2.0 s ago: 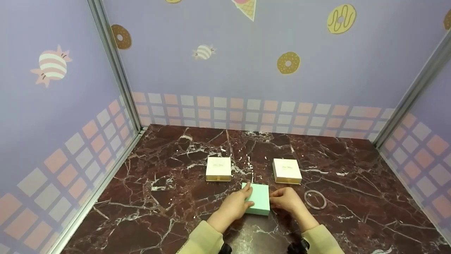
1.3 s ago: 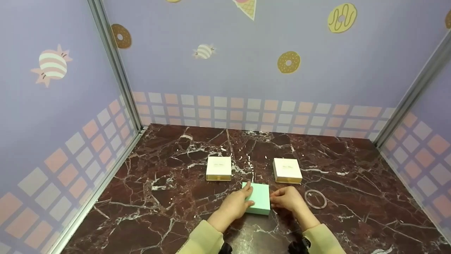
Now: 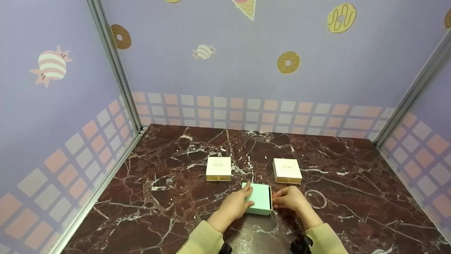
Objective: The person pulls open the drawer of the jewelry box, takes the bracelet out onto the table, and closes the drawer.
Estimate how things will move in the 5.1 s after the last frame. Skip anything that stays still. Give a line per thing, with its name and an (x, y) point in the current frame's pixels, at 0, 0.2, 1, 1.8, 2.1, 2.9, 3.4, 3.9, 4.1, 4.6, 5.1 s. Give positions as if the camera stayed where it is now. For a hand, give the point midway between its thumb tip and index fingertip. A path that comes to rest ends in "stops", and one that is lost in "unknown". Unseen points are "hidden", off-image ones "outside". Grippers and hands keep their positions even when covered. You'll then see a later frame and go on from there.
gold jewelry box drawer with black lining: (271, 200) (271, 200) (273, 200) (275, 200) (277, 201) (279, 201) stops
right hand: (269, 198) (270, 198) (274, 199) (279, 200) (281, 200) (286, 200) (288, 200) (290, 200) stops

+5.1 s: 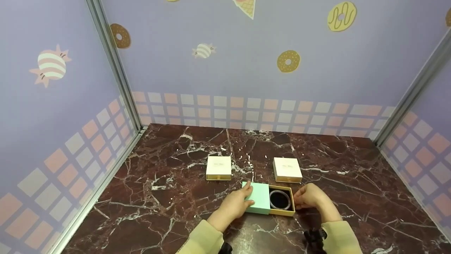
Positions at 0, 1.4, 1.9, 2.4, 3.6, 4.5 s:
right hand: (292, 200) (286, 183) (279, 186) stops

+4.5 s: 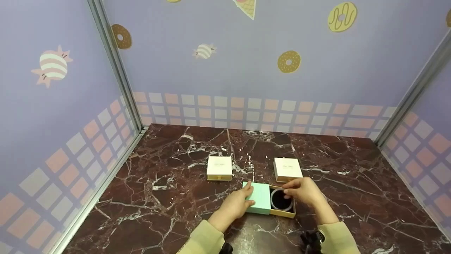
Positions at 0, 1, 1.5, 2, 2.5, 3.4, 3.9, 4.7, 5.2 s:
translucent pale pink bangle bracelet: (282, 200) (283, 199) (285, 197) (291, 193) (300, 194) (322, 195) (334, 197) (339, 200) (339, 201)
right hand: (281, 187) (282, 186) (284, 185) (291, 182) (300, 183) (321, 187) (332, 189) (340, 192) (341, 191)

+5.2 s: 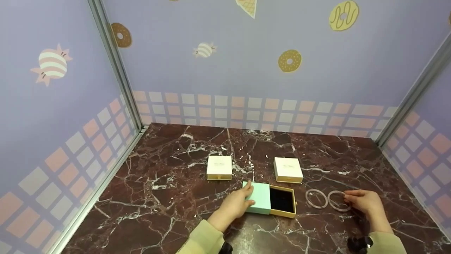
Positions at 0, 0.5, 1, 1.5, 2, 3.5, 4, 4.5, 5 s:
right hand: (341, 192) (342, 192) (341, 193) (341, 192) (342, 192) (317, 185) (307, 189) (299, 193) (295, 197)

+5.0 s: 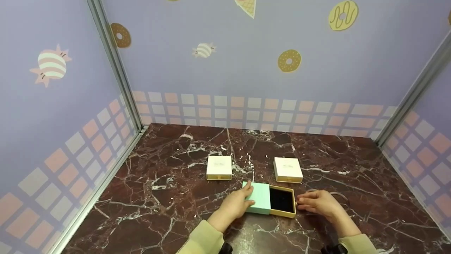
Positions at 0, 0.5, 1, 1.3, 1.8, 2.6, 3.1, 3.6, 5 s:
right hand: (295, 196) (292, 196) (290, 197) (290, 197) (289, 197) (288, 196) (286, 196) (286, 196) (282, 196)

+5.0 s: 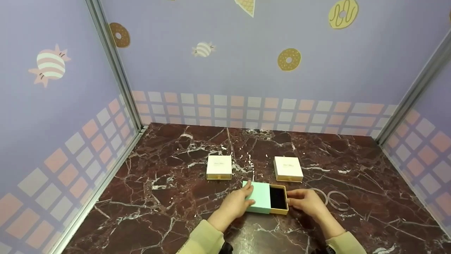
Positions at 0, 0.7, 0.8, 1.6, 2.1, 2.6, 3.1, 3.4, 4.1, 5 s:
right hand: (282, 195) (281, 195) (281, 195) (278, 194) (276, 194) (274, 194) (272, 194) (271, 194) stops

